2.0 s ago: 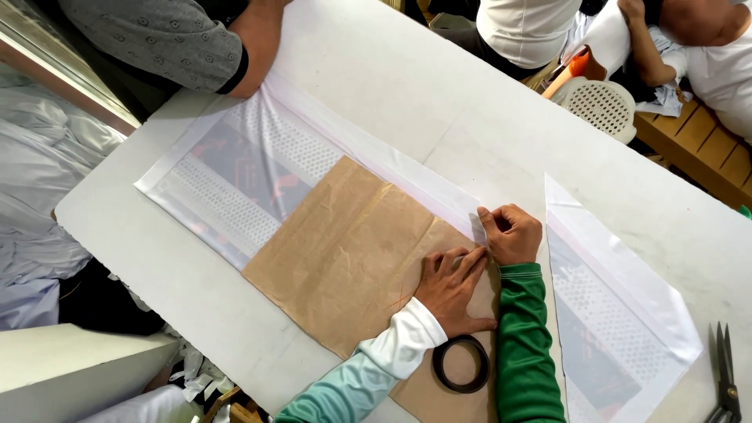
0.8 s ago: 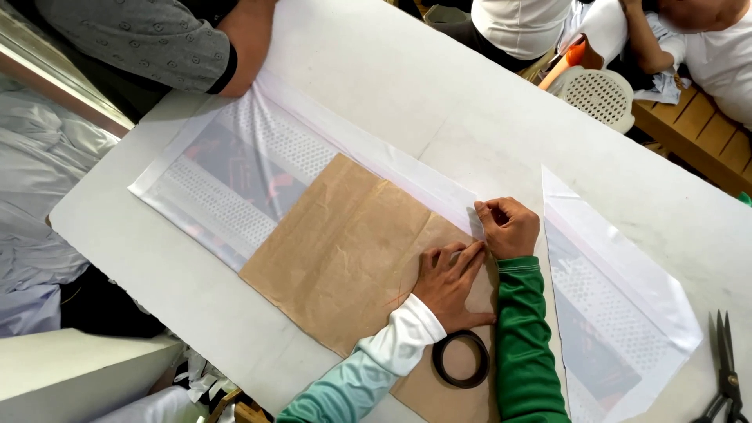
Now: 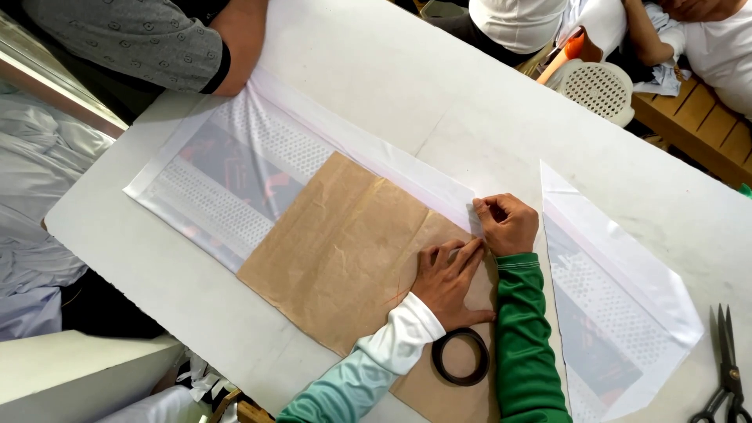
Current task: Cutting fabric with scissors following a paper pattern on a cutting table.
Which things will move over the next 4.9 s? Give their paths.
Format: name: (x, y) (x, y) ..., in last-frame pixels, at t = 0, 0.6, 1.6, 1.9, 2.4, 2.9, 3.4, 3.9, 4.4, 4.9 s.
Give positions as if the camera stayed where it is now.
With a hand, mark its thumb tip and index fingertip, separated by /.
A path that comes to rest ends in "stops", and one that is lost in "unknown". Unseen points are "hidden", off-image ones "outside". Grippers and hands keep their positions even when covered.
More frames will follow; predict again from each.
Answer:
right hand: (476, 198)/(481, 205) (476, 198)/(481, 206) (502, 190)/(510, 182) (488, 188)/(499, 187) (493, 191)/(501, 186) stops

